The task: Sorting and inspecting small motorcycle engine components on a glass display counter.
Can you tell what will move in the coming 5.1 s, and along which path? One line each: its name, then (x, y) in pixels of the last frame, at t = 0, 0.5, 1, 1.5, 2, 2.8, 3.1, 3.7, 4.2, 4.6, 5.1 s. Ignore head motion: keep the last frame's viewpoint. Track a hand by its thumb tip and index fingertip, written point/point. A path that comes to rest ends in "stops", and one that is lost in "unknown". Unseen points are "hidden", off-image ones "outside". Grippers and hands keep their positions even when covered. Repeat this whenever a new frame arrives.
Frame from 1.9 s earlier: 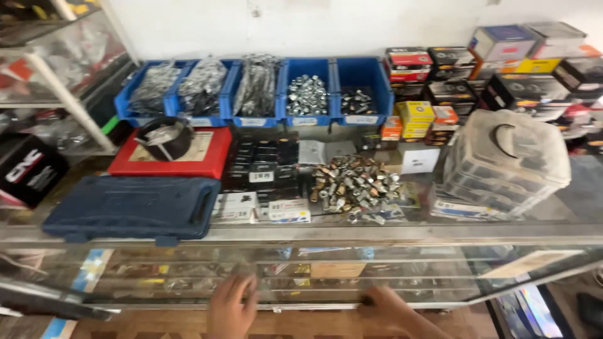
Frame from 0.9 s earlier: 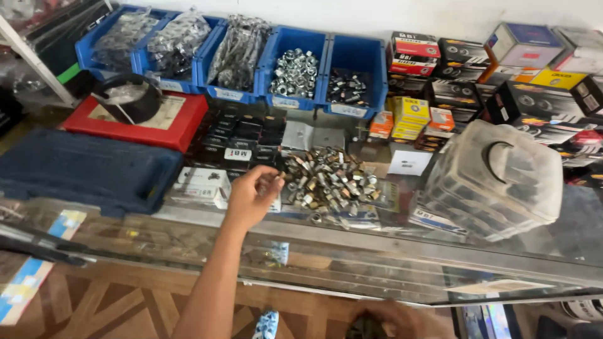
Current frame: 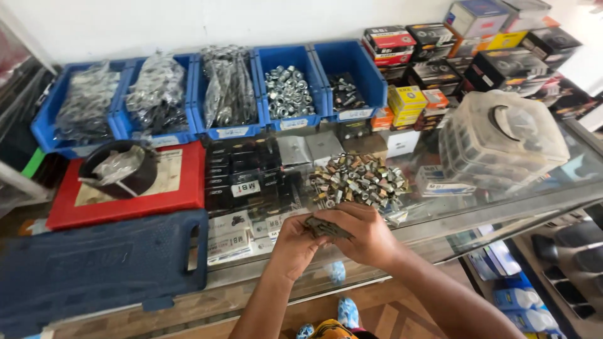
dark grey-brown rag: (327, 228) (365, 223) (425, 151) (411, 153) (405, 146) (418, 161) (413, 181) (408, 174) (420, 157) (423, 142) (416, 161)
small metal hex adapter nut: (336, 216) (344, 224) (373, 101) hidden hidden hidden hidden hidden hidden hidden hidden
small metal hex adapter nut: hidden hidden hidden hidden hidden (362, 129) (372, 80) hidden hidden hidden hidden
small metal hex adapter nut: hidden hidden hidden hidden hidden hidden hidden (401, 151) (405, 154) (399, 165) (404, 167)
left hand: (328, 234)/(328, 227) (344, 227)/(345, 223) (376, 92)/(367, 95) (333, 178)/(335, 168) (389, 162)/(384, 158) (367, 134)/(361, 123) (368, 85)/(372, 68) (396, 154)/(399, 149) (405, 153)/(410, 152) (396, 161)/(388, 149) (402, 163)/(398, 152)
right hand: (321, 238)/(318, 215) (358, 230)/(353, 213) (407, 149)/(408, 145) (412, 146)/(402, 138) (401, 159)/(397, 131) (415, 170)/(414, 167) (414, 196)/(416, 179) (412, 185)/(405, 167) (408, 162)/(408, 141) (420, 158)/(419, 119) (409, 164)/(409, 164)

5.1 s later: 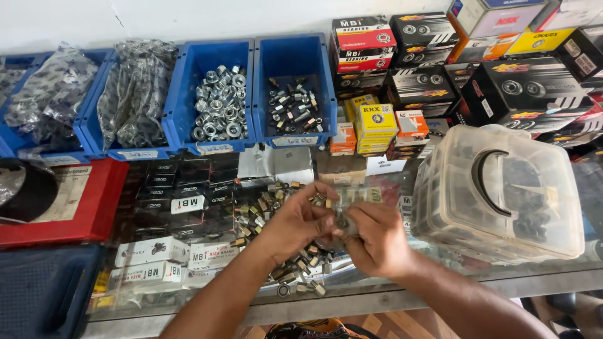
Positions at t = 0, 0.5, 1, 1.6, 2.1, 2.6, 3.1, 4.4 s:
dark grey-brown rag: (347, 224) (361, 207) (352, 233) (371, 201) (353, 221) (382, 194) (364, 219) (350, 218)
small metal hex adapter nut: (338, 222) (339, 212) (287, 106) hidden hidden hidden hidden hidden
left hand: (333, 220)/(338, 198) (335, 215)/(325, 191) (292, 107)/(277, 108) (328, 207)/(338, 193) (340, 218)/(338, 195) (338, 210)/(342, 205) (340, 221)/(340, 213) (318, 219)/(321, 210)
right hand: (337, 227)/(336, 227) (355, 195)/(354, 170) (346, 250)/(360, 239) (360, 219)/(364, 176) (359, 228)/(341, 206) (372, 205)/(383, 176) (349, 224)/(344, 199) (352, 233)/(344, 214)

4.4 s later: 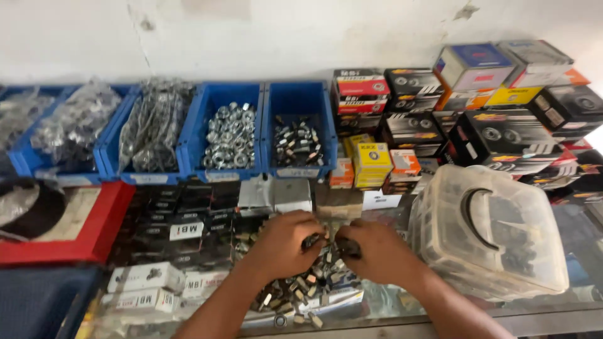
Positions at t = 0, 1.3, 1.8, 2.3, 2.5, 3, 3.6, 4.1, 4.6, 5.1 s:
dark grey-brown rag: (348, 247) (347, 235) (359, 228) (351, 221) (358, 215) (354, 222) (335, 230) (347, 235) (341, 231) (350, 215)
small metal hex adapter nut: (326, 234) hidden (336, 231) (311, 144) hidden hidden hidden hidden hidden hidden
left hand: (318, 246)/(321, 237) (334, 244)/(336, 242) (324, 235)/(327, 227) (306, 144)/(310, 124) (317, 189)/(323, 183) (321, 260)/(316, 251) (324, 239)/(325, 226) (338, 258)/(317, 229) (328, 250)/(312, 225) (288, 167)/(282, 171)
right hand: (349, 262)/(342, 243) (338, 238)/(347, 239) (357, 210)/(355, 224) (338, 224)/(348, 217) (345, 215)/(358, 196) (345, 224)/(349, 211) (336, 250)/(335, 213) (348, 242)/(342, 239) (343, 245)/(336, 221) (348, 232)/(349, 202)

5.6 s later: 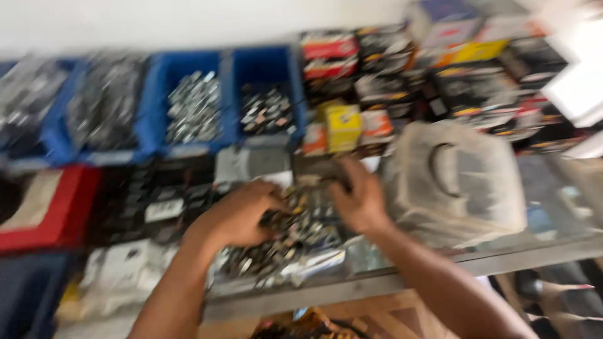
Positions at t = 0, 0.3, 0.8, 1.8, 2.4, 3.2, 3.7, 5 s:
dark grey-brown rag: (337, 176) (327, 189) (313, 198) (333, 172) (323, 167) (325, 186) (329, 202) (338, 180)
left hand: (278, 233)/(283, 215) (285, 228)/(283, 219) (303, 209)/(299, 199) (287, 196)/(291, 196) (303, 228)/(304, 220) (314, 186)/(314, 190) (278, 162)/(279, 161) (319, 229)/(316, 224)
right hand: (330, 185)/(331, 162) (331, 198)/(312, 176) (303, 203)/(301, 189) (329, 180)/(330, 156) (320, 182)/(317, 149) (314, 181)/(310, 186) (318, 214)/(316, 202) (324, 179)/(323, 164)

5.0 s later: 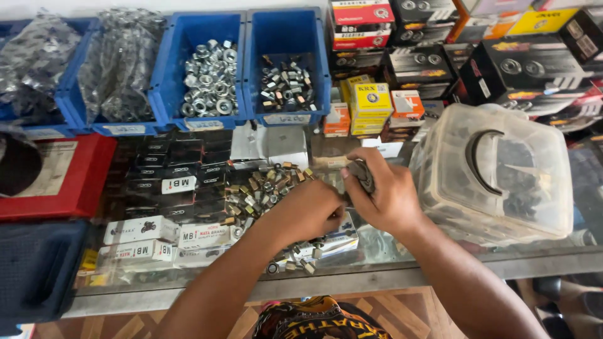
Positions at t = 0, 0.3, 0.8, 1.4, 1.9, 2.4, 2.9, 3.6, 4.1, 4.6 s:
dark grey-brown rag: (361, 175) (356, 171) (349, 182) (373, 182) (369, 195) (343, 195) (353, 189) (350, 166) (364, 154) (351, 155)
small metal hex adapter nut: hidden hidden hidden hidden hidden (322, 180) (340, 166) (325, 142) (314, 124) hidden
left hand: (336, 224)/(332, 219) (339, 177)/(332, 177) (334, 169)/(328, 172) (342, 181)/(339, 173) (273, 121)/(271, 116) (311, 188)/(326, 153) (335, 172)/(344, 164) (347, 190)/(349, 190) (296, 125)/(309, 125) (294, 180)/(306, 175)
right hand: (344, 173)/(345, 157) (345, 178)/(343, 154) (326, 188)/(336, 163) (357, 170)/(356, 188) (349, 182)/(351, 196) (326, 197)/(331, 188) (339, 186)/(343, 174) (342, 173)/(338, 152) (359, 153)/(363, 137) (342, 154)/(349, 138)

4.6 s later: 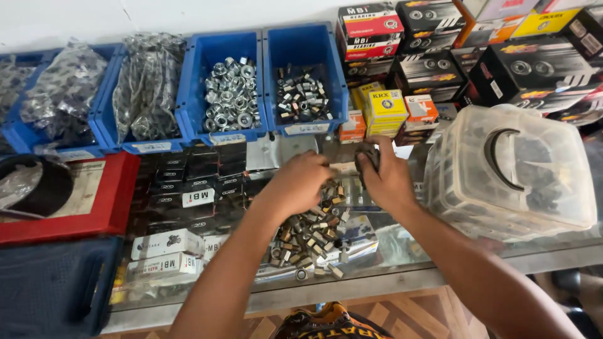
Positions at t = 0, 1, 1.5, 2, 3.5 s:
dark grey-brown rag: (367, 158) (314, 144) (321, 173) hidden (319, 151)
small metal hex adapter nut: hidden (306, 166) (308, 172) (302, 121) hidden
left hand: (314, 185)/(325, 180) (294, 167)/(296, 158) (310, 177)/(305, 167) (295, 120)/(299, 123) (315, 165)/(310, 158)
right hand: (358, 158)/(364, 142) (316, 156)/(313, 129) (315, 168)/(317, 159) (332, 162)/(347, 173) (316, 157)/(306, 142)

